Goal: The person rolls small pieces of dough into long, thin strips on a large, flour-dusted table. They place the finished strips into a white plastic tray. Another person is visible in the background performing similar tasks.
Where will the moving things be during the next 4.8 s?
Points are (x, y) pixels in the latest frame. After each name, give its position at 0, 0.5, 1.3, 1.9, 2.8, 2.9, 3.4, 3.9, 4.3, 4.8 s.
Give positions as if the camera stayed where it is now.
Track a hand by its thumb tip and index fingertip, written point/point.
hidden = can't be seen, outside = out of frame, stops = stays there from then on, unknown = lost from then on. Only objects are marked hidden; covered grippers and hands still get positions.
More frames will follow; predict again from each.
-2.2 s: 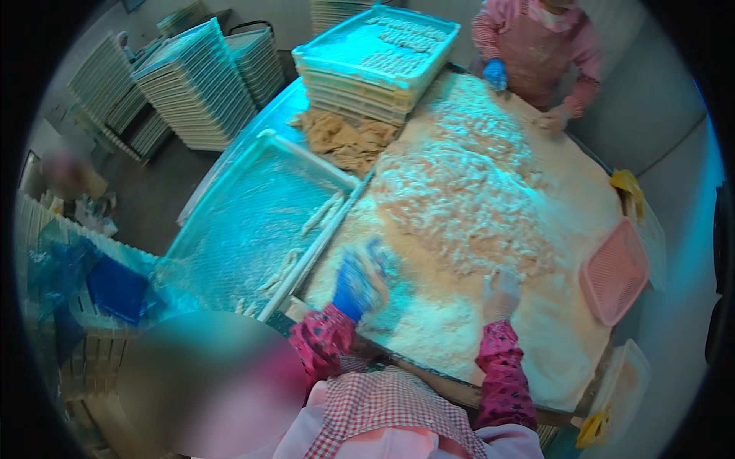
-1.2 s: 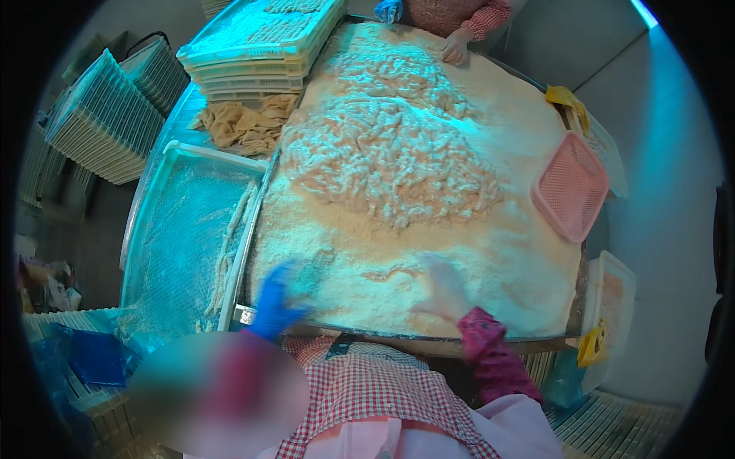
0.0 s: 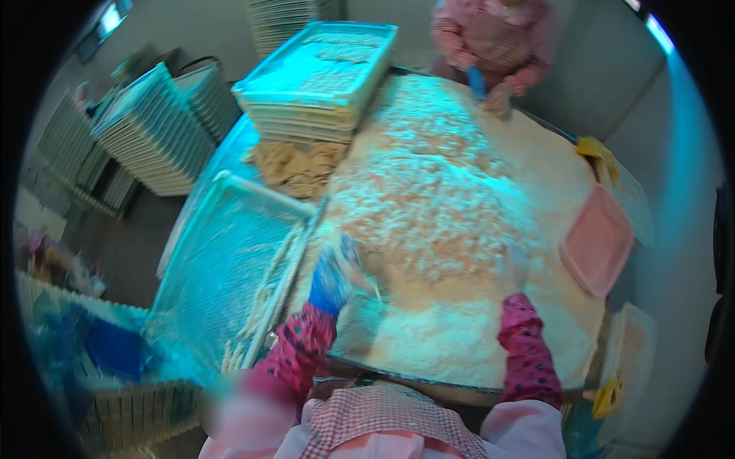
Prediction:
floured dough strip: (354, 271) (274, 252) hidden hidden hidden hidden hidden hidden hidden hidden
floured dough strip: hidden (511, 257) (465, 291) (430, 315) (424, 313) (411, 299) (236, 224) (286, 234) hidden hidden
floured dough strip: hidden hidden hidden hidden hidden hidden (513, 249) (467, 315) (454, 312) (437, 309)
left hand: (324, 247)/(340, 237) (261, 234)/(270, 233) (390, 324)/(391, 297) (421, 327)/(425, 315) (399, 304)/(418, 292) (395, 301)/(412, 290) (247, 226)/(255, 223) (295, 246)/(296, 229) (419, 317)/(429, 302) (429, 296)/(441, 294)
right hand: (497, 258)/(503, 243) (503, 267)/(507, 260) (455, 321)/(461, 308) (454, 335)/(459, 320) (429, 303)/(438, 275) (418, 303)/(428, 272) (509, 251)/(514, 247) (472, 326)/(476, 309) (475, 333)/(479, 319) (432, 307)/(445, 285)

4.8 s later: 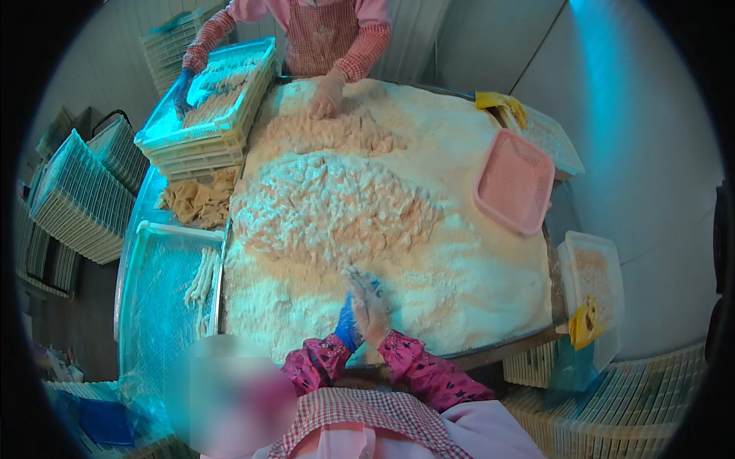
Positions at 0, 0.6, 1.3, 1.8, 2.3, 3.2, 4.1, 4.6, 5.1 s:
floured dough strip: (362, 295) (182, 317) hidden hidden hidden hidden hidden hidden hidden
floured dough strip: hidden (429, 204) (325, 296) (318, 298) (338, 299) (254, 272) (287, 294) (290, 306) (290, 314)
left hand: (352, 285)/(365, 280) (174, 323)/(175, 314) (323, 305)/(324, 290) (318, 297)/(323, 288) (317, 301)/(326, 275) (263, 281)/(255, 267) (287, 296)/(286, 283) (294, 314)/(293, 297) (281, 297)/(292, 285)
right hand: (353, 295)/(360, 269) (421, 202)/(425, 199) (389, 310)/(385, 297) (370, 310)/(367, 298) (316, 321)/(307, 294) (308, 329)/(303, 322) (433, 284)/(433, 278) (390, 297)/(386, 289) (367, 307)/(363, 298)

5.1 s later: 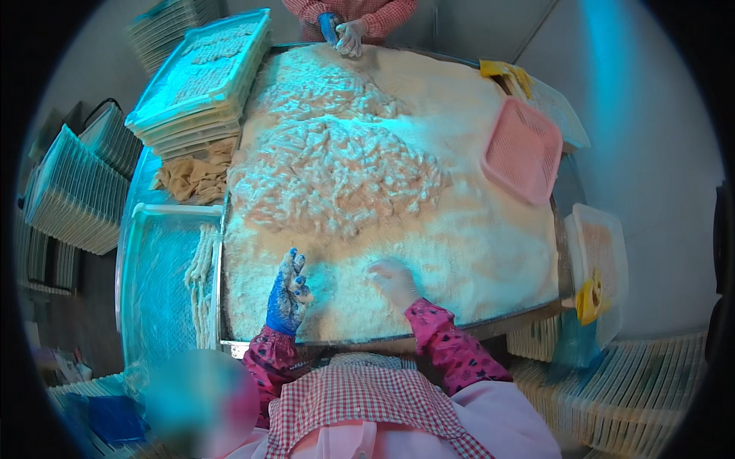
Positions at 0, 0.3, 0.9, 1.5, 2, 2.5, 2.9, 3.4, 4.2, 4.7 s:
floured dough strip: (297, 287) (327, 270) (335, 285) (301, 277) (196, 389) hidden hidden hidden hidden hidden
floured dough strip: hidden hidden hidden hidden (345, 168) (351, 292) (354, 287) (358, 281) (196, 314) hidden
floured dough strip: hidden hidden hidden hidden hidden hidden hidden hidden (437, 166) (360, 283)
left hand: (287, 269)/(298, 255) (316, 265)/(331, 245) (322, 290)/(338, 251) (284, 268)/(301, 247) (173, 381)/(184, 369) (222, 337)/(212, 316) (335, 294)/(335, 276) (354, 281)/(354, 265) (179, 304)/(187, 298) (347, 302)/(340, 272)
right hand: (377, 278)/(372, 268) (339, 294)/(334, 274) (335, 333)/(340, 269) (301, 273)/(308, 226) (338, 175)/(342, 167) (379, 289)/(371, 267) (404, 278)/(407, 253) (351, 280)/(348, 248) (424, 172)/(428, 167) (396, 279)/(403, 261)

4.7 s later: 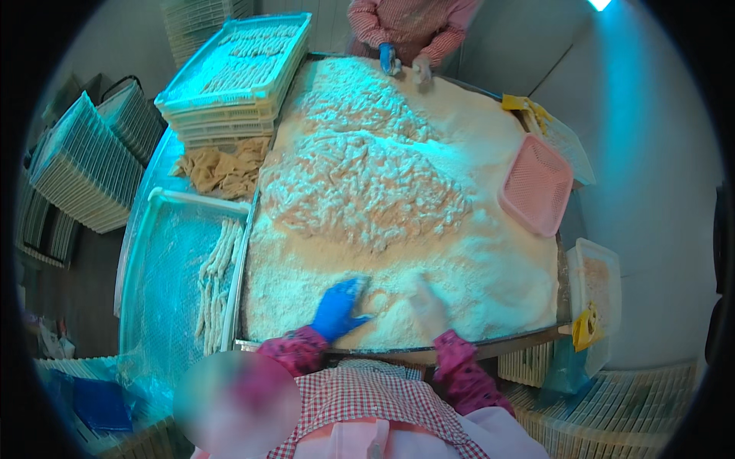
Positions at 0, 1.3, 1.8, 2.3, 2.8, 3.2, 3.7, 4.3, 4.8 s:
floured dough strip: (381, 295) (178, 373) hidden hidden hidden hidden hidden hidden hidden
floured dough strip: hidden (430, 229) (376, 289) (379, 274) (332, 283) (203, 240) hidden hidden hidden
floured dough strip: hidden hidden hidden hidden hidden (436, 200) (409, 285) (397, 276) (379, 276)
left hand: (367, 313)/(363, 283) (175, 369)/(171, 360) (372, 296)/(362, 276) (379, 287)/(379, 273) (305, 261)/(327, 252) (190, 235)/(198, 234) (262, 282)/(253, 257) (392, 285)/(395, 271) (365, 264)/(381, 257)
right hand: (414, 294)/(421, 278) (414, 242)/(415, 234) (380, 301)/(397, 272) (399, 282)/(418, 264) (391, 230)/(404, 210) (425, 201)/(431, 195) (402, 296)/(407, 275) (407, 270)/(410, 251) (373, 272)/(374, 248)

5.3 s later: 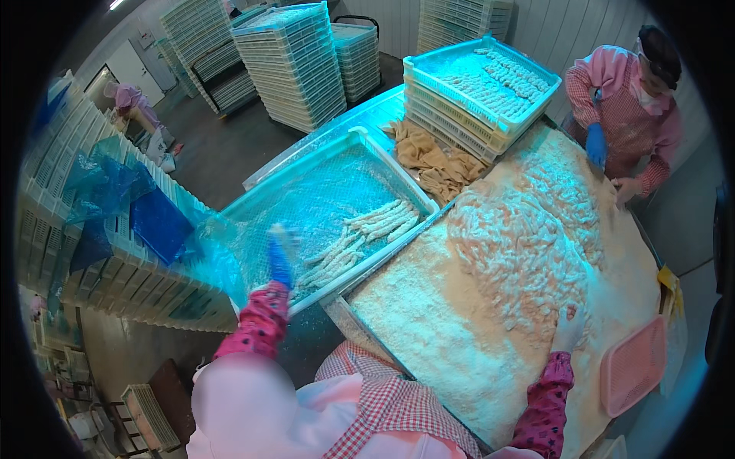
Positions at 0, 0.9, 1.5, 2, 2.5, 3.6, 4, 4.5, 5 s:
floured dough strip: (571, 312) (484, 367) (473, 345) (466, 315) (377, 206) hidden hidden hidden hidden
floured dough strip: hidden hidden hidden hidden (544, 339) (472, 354) (466, 336) (313, 238) hidden
floured dough strip: hidden hidden hidden hidden hidden hidden hidden (527, 326) (493, 362)
left hand: (279, 236)/(294, 235) (473, 368)/(487, 351) (472, 349)/(483, 341) (458, 292)/(476, 289) (375, 193)/(377, 183) (479, 349)/(488, 337) (464, 322)/(481, 309) (308, 225)/(317, 224) (354, 256)/(355, 234)
right hand: (561, 310)/(570, 303) (495, 377)/(515, 369) (479, 345)/(503, 330) (489, 328)/(512, 312) (530, 333)/(537, 329) (470, 350)/(486, 328) (472, 341)/(495, 315) (521, 327)/(530, 319) (489, 372)/(500, 362)

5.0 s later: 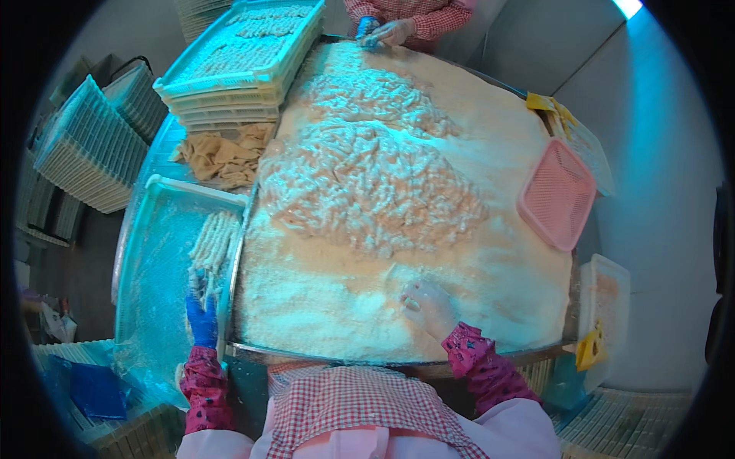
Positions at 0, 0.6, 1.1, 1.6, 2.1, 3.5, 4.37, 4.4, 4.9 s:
floured dough strip: (404, 295) (391, 290) (360, 300) (168, 364) hidden hidden hidden hidden hidden
floured dough strip: hidden hidden hidden (413, 246) (391, 298) (362, 310) (316, 315) (318, 312) (185, 303)
left hand: (216, 295)/(203, 275) (381, 303)/(388, 288) (335, 298)/(348, 267) (151, 360)/(158, 349) (212, 326)/(205, 311) (356, 296)/(377, 291) (301, 301)/(313, 292) (293, 297)/(306, 287) (182, 299)/(180, 290)
right hand: (408, 305)/(411, 290) (429, 305)/(437, 284) (347, 322)/(351, 276) (413, 248)/(410, 239) (415, 306)/(414, 288) (368, 294)/(370, 268) (412, 273)/(419, 263) (407, 271)/(414, 261) (409, 276)/(411, 266)

